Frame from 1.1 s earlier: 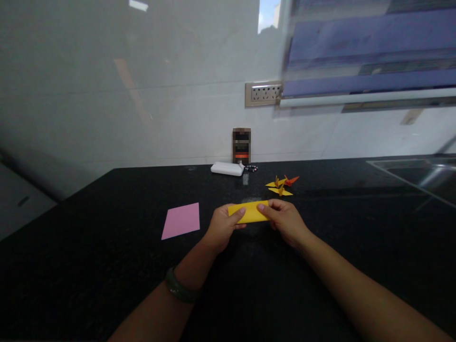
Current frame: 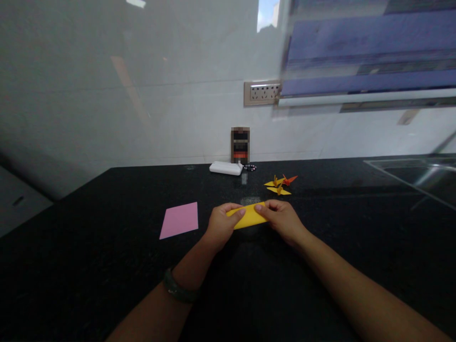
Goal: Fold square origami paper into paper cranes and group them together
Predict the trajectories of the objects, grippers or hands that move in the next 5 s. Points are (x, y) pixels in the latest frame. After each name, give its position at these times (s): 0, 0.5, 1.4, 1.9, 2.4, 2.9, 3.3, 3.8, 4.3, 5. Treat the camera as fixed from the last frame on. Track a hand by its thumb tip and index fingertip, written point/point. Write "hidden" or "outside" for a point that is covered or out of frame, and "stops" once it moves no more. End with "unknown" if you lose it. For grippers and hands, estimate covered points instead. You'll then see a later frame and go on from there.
yellow origami paper: (248, 216) (248, 216) (248, 216) (248, 216) (249, 216) (249, 216) (249, 218) (258, 230) (254, 218) (249, 210)
left hand: (247, 211)/(245, 209) (247, 211)/(245, 210) (246, 210)/(245, 211) (246, 210)/(245, 211) (246, 210)/(247, 206) (247, 212)/(246, 208) (246, 212)/(247, 213) (256, 227)/(254, 230) (253, 217)/(250, 221) (247, 210)/(244, 214)
right hand: (256, 207)/(259, 214) (256, 206)/(259, 213) (253, 209)/(256, 214) (255, 209)/(256, 213) (254, 208)/(255, 212) (255, 207)/(257, 212) (255, 208)/(256, 214) (255, 212)/(259, 217) (256, 207)/(255, 205) (256, 207)/(257, 211)

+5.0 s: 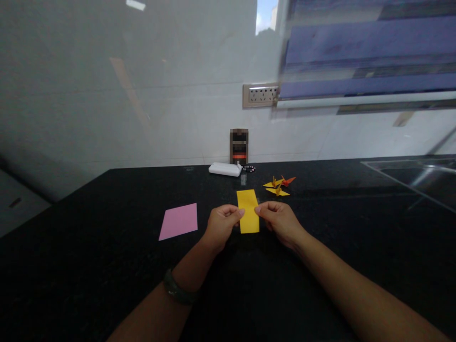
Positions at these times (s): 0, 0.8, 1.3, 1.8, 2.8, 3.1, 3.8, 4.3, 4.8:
yellow origami paper: (248, 211) (252, 219) (254, 224) (252, 228) (245, 216) (248, 223) (242, 219) (241, 216) (244, 213)
left hand: (246, 210)/(243, 215) (251, 221)/(254, 218) (250, 220)/(251, 223) (249, 215)/(250, 214) (238, 207)/(237, 210) (247, 210)/(247, 212) (241, 206)/(245, 206) (234, 199)/(246, 203) (250, 211)/(253, 205)
right hand: (255, 208)/(256, 212) (257, 219)/(256, 221) (259, 220)/(258, 224) (258, 220)/(257, 225) (271, 203)/(269, 205) (254, 217)/(254, 223) (253, 225)/(243, 223) (248, 219)/(251, 227) (249, 214)/(257, 225)

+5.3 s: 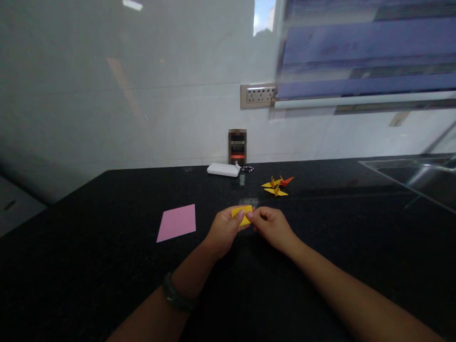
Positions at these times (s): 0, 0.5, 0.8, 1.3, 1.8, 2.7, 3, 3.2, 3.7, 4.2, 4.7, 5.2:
yellow origami paper: (242, 215) (244, 219) (248, 223) (247, 222) (244, 220) (244, 218) (247, 221) (248, 228) (246, 222) (247, 222) (255, 223) (252, 229)
left hand: (247, 211)/(253, 209) (248, 213)/(248, 201) (250, 219)/(251, 217) (248, 215)/(248, 217) (245, 213)/(245, 213) (244, 211)/(244, 212) (246, 214)/(246, 215) (248, 217)/(249, 220) (245, 213)/(246, 215) (244, 212)/(245, 214) (248, 218)/(250, 221) (247, 218)/(250, 221)
right hand: (247, 213)/(255, 227) (251, 210)/(250, 212) (254, 213)/(253, 219) (256, 207)/(255, 219) (253, 210)/(257, 223) (253, 217)/(253, 221) (256, 217)/(255, 221) (258, 222)/(256, 226) (251, 211)/(254, 216) (250, 213)/(253, 218) (255, 210)/(256, 215) (250, 214)/(252, 220)

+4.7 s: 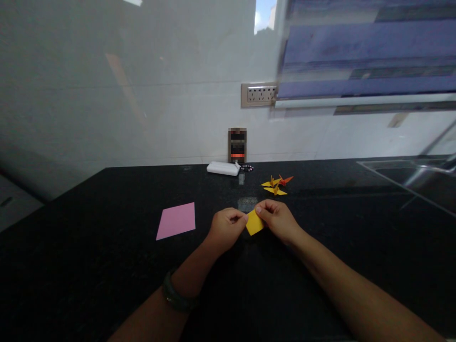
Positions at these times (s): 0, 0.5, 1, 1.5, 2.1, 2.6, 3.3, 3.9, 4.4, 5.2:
yellow origami paper: (254, 222) (251, 228) (249, 227) (243, 219) (249, 222) (243, 216) (249, 214) (249, 216) (249, 219) (246, 225)
left hand: (247, 217)/(249, 220) (246, 217)/(249, 220) (246, 215)/(248, 219) (241, 210)/(242, 213) (246, 214)/(246, 216) (238, 206)/(238, 209) (243, 206)/(249, 212) (246, 214)/(247, 213) (246, 214)/(248, 218) (246, 218)/(248, 221)
right hand: (255, 209)/(255, 214) (249, 213)/(251, 219) (250, 212)/(256, 222) (250, 213)/(251, 220) (251, 208)/(251, 213) (253, 209)/(256, 217) (254, 204)/(255, 216) (250, 218)/(248, 198) (253, 210)/(255, 209) (255, 215)/(251, 215)

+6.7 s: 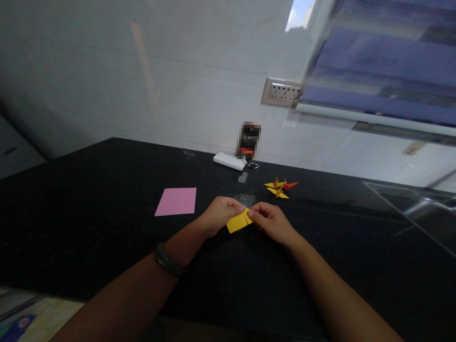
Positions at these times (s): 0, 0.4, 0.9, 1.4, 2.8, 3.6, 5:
yellow origami paper: (240, 220) (240, 219) (240, 223) (240, 226) (245, 217) (251, 205) (241, 215)
left hand: (248, 209)/(246, 212) (244, 199)/(245, 213) (249, 211)/(244, 216) (248, 215)/(245, 217) (251, 211)/(246, 212) (239, 190)/(242, 205) (243, 206)/(246, 209)
right hand: (249, 213)/(250, 217) (249, 214)/(253, 221) (248, 216)/(252, 223) (248, 217)/(248, 221) (246, 217)/(251, 220) (257, 208)/(248, 204) (253, 216)/(244, 211)

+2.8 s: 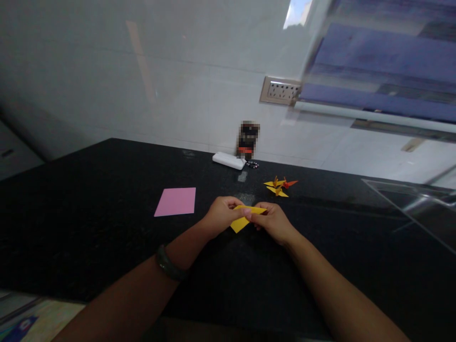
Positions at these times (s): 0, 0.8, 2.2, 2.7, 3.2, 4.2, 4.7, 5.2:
yellow origami paper: (244, 217) (251, 204) (240, 214) (240, 214) (239, 214) (242, 218) (241, 221) (243, 224)
left hand: (251, 211)/(246, 211) (238, 190)/(242, 204) (243, 205)/(246, 208) (243, 204)/(245, 206) (243, 200)/(244, 206) (247, 206)/(244, 211) (247, 204)/(244, 214) (247, 211)/(246, 214)
right hand: (245, 216)/(251, 219) (257, 207)/(248, 203) (253, 215)/(244, 211) (251, 218)/(241, 213) (249, 220)/(240, 213) (248, 212)/(249, 218) stops

